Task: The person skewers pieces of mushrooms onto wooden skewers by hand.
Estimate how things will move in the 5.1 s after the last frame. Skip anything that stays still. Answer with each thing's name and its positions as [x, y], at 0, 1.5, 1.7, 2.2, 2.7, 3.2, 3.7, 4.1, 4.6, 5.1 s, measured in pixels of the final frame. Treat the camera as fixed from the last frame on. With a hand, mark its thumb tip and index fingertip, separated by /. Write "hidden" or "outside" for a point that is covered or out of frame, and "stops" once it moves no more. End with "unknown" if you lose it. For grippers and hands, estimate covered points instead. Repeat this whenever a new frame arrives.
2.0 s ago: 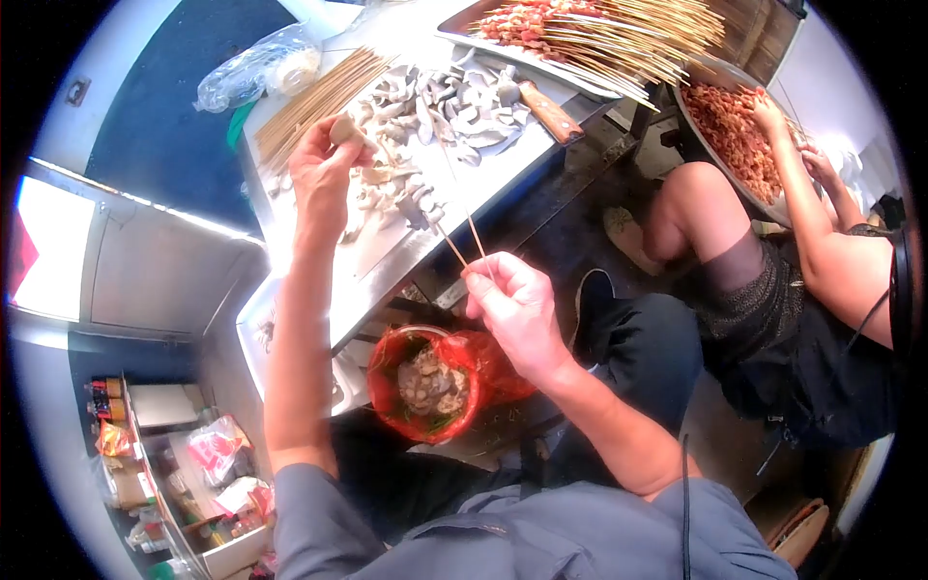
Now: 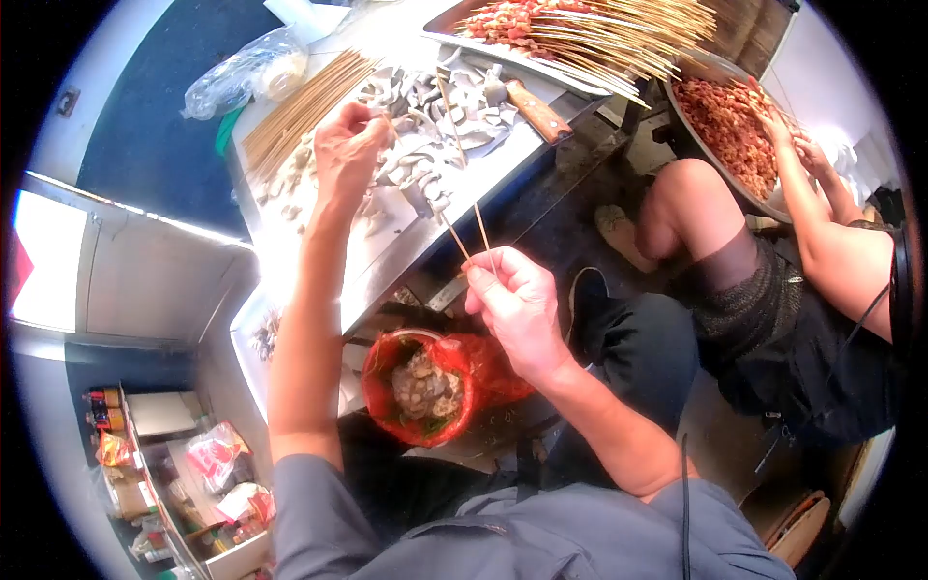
wooden skewer loaded with mushrooms: [432, 196] [396, 218] [408, 213] [479, 153] [480, 156] [408, 211] [406, 217] [404, 216] [392, 222] [389, 227]
single wooden skewer: [470, 181] [442, 213] [452, 207] [529, 163] [525, 166] [451, 198] [451, 202] [450, 208] [438, 213] [436, 221]
pale oyster mushroom piece: [377, 119] [367, 181] hidden hidden hidden hidden hidden hidden hidden hidden
gray oyster mushroom piece: hidden hidden hidden [423, 103] [425, 113] [353, 140] [348, 152] [341, 156] [338, 144] [332, 159]
left hand: [388, 121]/[384, 126] [349, 174]/[350, 169] [354, 146]/[363, 131] [434, 124]/[435, 105] [423, 128]/[426, 108] [363, 143]/[355, 136] [351, 158]/[343, 139] [347, 158]/[339, 139] [326, 160]/[327, 151] [314, 163]/[318, 159]
right hand: [472, 268]/[465, 275] [456, 288]/[449, 298] [462, 280]/[454, 290] [510, 251]/[498, 253] [513, 247]/[503, 249] [463, 287]/[455, 294] [463, 286]/[455, 294] [462, 288]/[454, 296] [457, 295]/[450, 303] [456, 298]/[449, 306]

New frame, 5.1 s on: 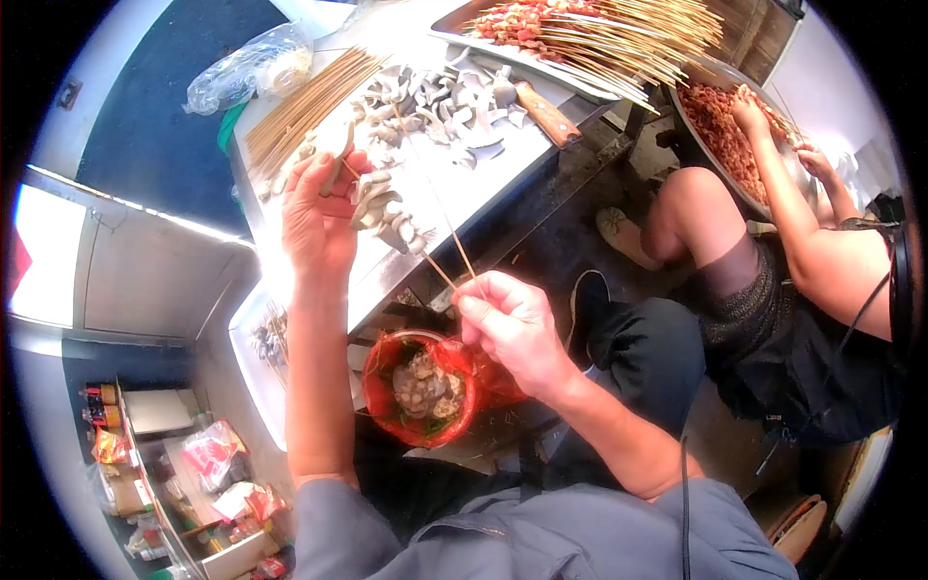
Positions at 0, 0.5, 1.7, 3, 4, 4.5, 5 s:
wooden skewer loaded with mushrooms: [399, 228] [404, 233] [296, 339] [245, 355] [241, 358] [253, 350] [261, 353]
single wooden skewer: [447, 222] [448, 219] [305, 312] [285, 350] [283, 351] [275, 357] [277, 357]
gray oyster mushroom piece: [341, 157] [369, 179] hidden hidden hidden hidden hidden
left hand: [322, 161]/[326, 157] [357, 191]/[350, 193] [299, 338]/[274, 302] [229, 350]/[217, 337] [222, 354]/[214, 342] [240, 349]/[230, 331] [239, 355]/[240, 337]
right hand: [465, 300]/[457, 308] [466, 303]/[459, 308] [372, 371]/[365, 360] [375, 384]/[370, 375] [372, 384]/[367, 375] [374, 379]/[370, 371] [379, 383]/[375, 375]

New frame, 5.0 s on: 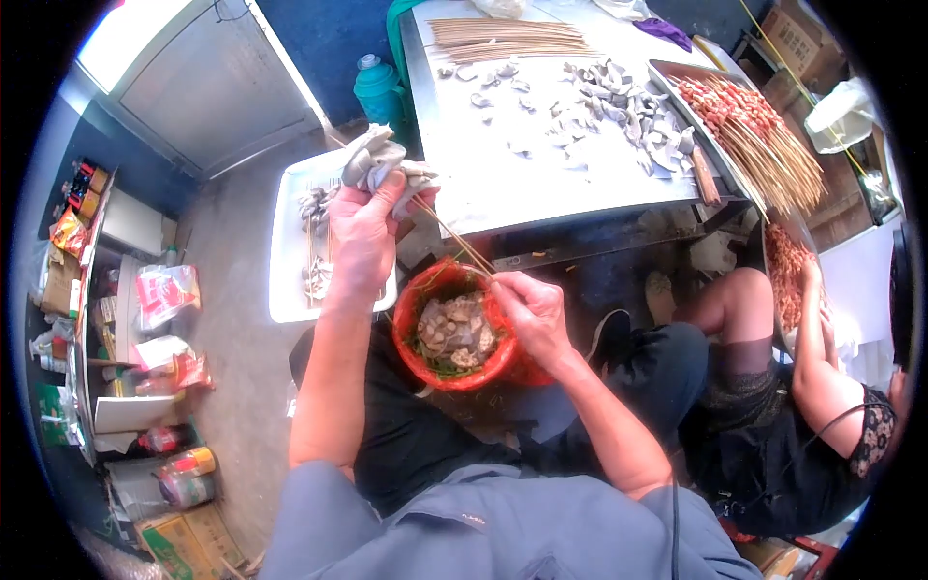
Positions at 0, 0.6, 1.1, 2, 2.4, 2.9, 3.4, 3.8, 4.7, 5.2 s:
wooden skewer loaded with mushrooms: [403, 188] [406, 184] [405, 191] [429, 210] [452, 217] [473, 224] [495, 237] [498, 226] [515, 239] [500, 249]
single wooden skewer: [419, 203] [420, 194] [418, 203] [442, 224] [466, 230] [481, 234] hidden hidden hidden hidden
left hand: [393, 171]/[400, 157] [330, 160]/[358, 141] [350, 155]/[353, 144] [387, 172]/[390, 162] [409, 174]/[413, 168] [441, 189]/[445, 183] [468, 204]/[472, 197] [456, 188]/[466, 183] [483, 207]/[495, 195] [485, 222]/[493, 215]
right hand: [496, 288]/[493, 281] [498, 279]/[494, 273] [502, 280]/[500, 276] [504, 297]/[497, 296] [501, 271]/[497, 266] [502, 271]/[496, 261] [504, 261]/[495, 256] [507, 251]/[506, 244] [516, 254]/[512, 248] [508, 263]/[499, 265]

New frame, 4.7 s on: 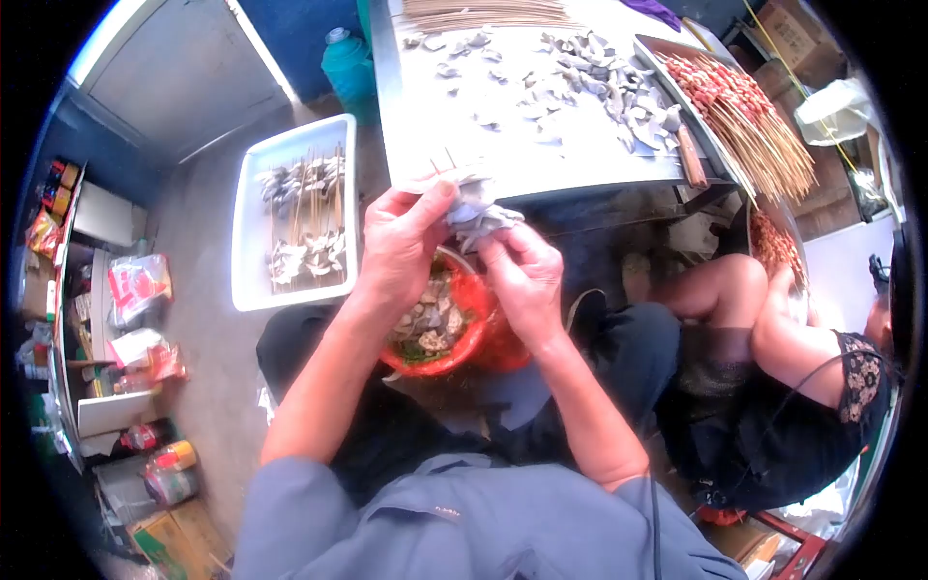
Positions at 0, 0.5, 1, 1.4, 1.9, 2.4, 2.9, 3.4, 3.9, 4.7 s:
wooden skewer loaded with mushrooms: [476, 220] [471, 230] [401, 197] [359, 229] [248, 205] [272, 224] stops
single wooden skewer: hidden hidden [418, 210] [388, 242] hidden hidden hidden hidden hidden hidden
left hand: [441, 184]/[456, 171] [444, 202]/[453, 193] [344, 173]/[355, 158] [362, 254]/[392, 225] [245, 250]/[243, 243] [268, 246]/[265, 245] [273, 254]/[274, 243] [359, 157]/[368, 141] [378, 122]/[385, 108] [438, 138]/[452, 130]
right hand: [480, 236]/[475, 229] [471, 245]/[461, 247] [442, 254]/[435, 252] [427, 289]/[419, 284] [435, 275]/[439, 266] [401, 304]/[411, 300] [401, 315]/[411, 312] [414, 318]/[422, 317] [455, 252]/[446, 242] [495, 11]/[494, 4]

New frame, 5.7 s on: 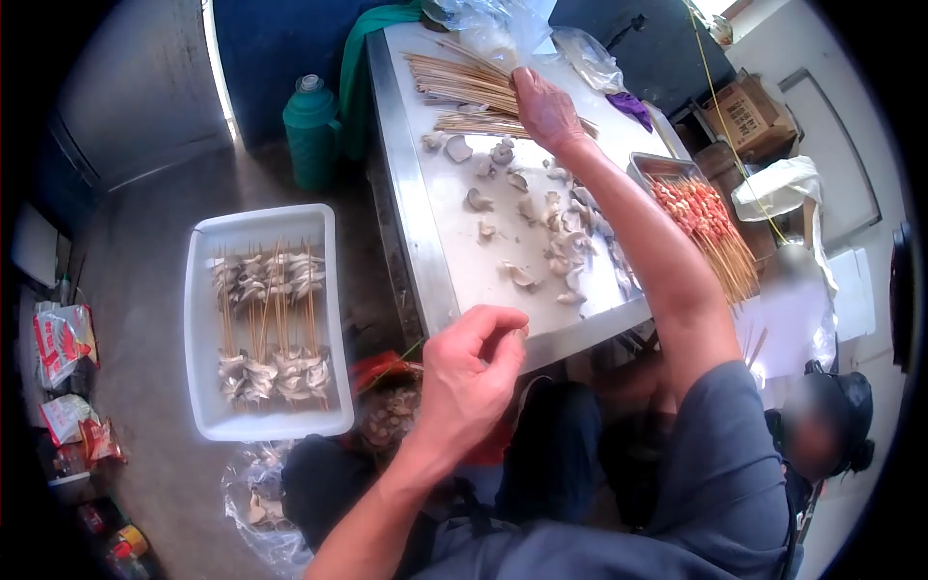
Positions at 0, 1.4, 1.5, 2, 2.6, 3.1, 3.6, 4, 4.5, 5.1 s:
bundle of wooden skewers: [500, 75] [444, 295] [438, 291] [534, 298] [623, 333] [652, 318] [629, 318] [617, 310] [618, 326] [609, 329]
pile of oyster mushroom pieces: [568, 225] [568, 225] [568, 225] [568, 225] [568, 225] [577, 200] [521, 222] [505, 220] [490, 219] [521, 222]
left hand: [515, 337]/[521, 327] [562, 380]/[585, 383] [578, 392]/[600, 396] [580, 402]/[579, 415] [593, 407]/[592, 396] [663, 270]/[669, 257] [614, 271]/[615, 257] [650, 220]/[654, 205] [617, 221]/[617, 209] [638, 273]/[648, 270]
right hand: [517, 88]/[518, 82] [575, 423]/[553, 414] [572, 406]/[542, 411] [600, 402]/[568, 400] [659, 379]/[638, 390] [688, 377]/[672, 381] [673, 375]/[659, 378] [663, 373]/[648, 375] [663, 376]/[651, 368] [651, 378]/[641, 376]

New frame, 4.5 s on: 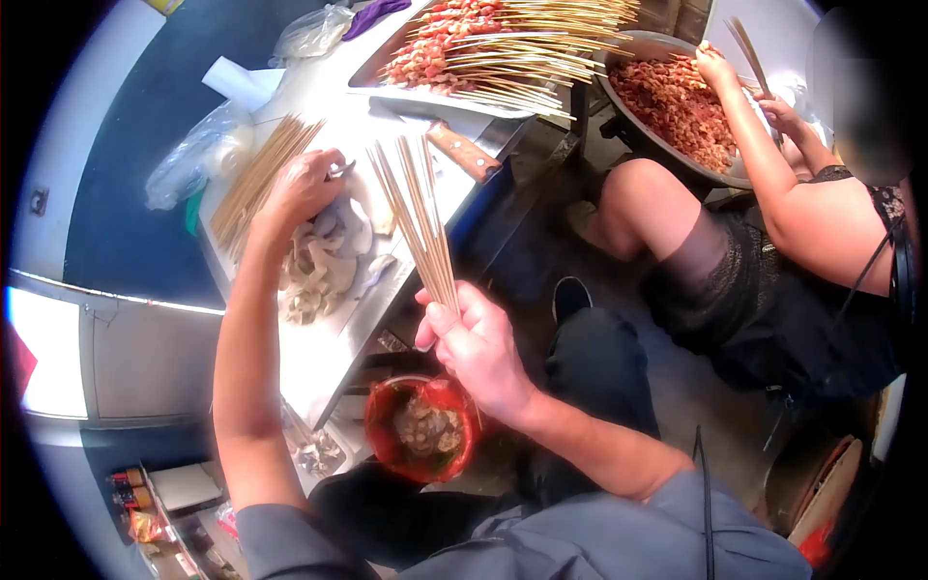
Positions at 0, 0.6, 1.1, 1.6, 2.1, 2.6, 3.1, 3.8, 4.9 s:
bundle of wooden skewers: [429, 254] [418, 284] [454, 264] [403, 331] [442, 390] [472, 446] [484, 439] [482, 438] [435, 436]
pile of oyster mushroom pieces: [325, 254] [305, 259] [303, 237] [299, 247] stops
small oyster mushroom piece: hidden hidden hidden [287, 301] [282, 350] [289, 363] hidden hidden hidden
curved oyster mushroom piece: hidden hidden hidden hidden hidden hidden [297, 275] [307, 349] [319, 387]
left hand: [339, 178]/[339, 162] [334, 230]/[347, 211] [386, 214]/[384, 207] [287, 311]/[287, 299] [284, 359]/[271, 343] [281, 363]/[282, 358] [304, 283]/[293, 289] [289, 353]/[287, 347] [307, 397]/[307, 390]
right hand: [436, 305]/[419, 306] [425, 319]/[412, 325] [445, 304]/[441, 298] [413, 356]/[412, 370] [452, 430]/[447, 423] [490, 484]/[485, 480] [495, 476]/[496, 467] [494, 476]/[495, 470] [446, 475]/[450, 472]

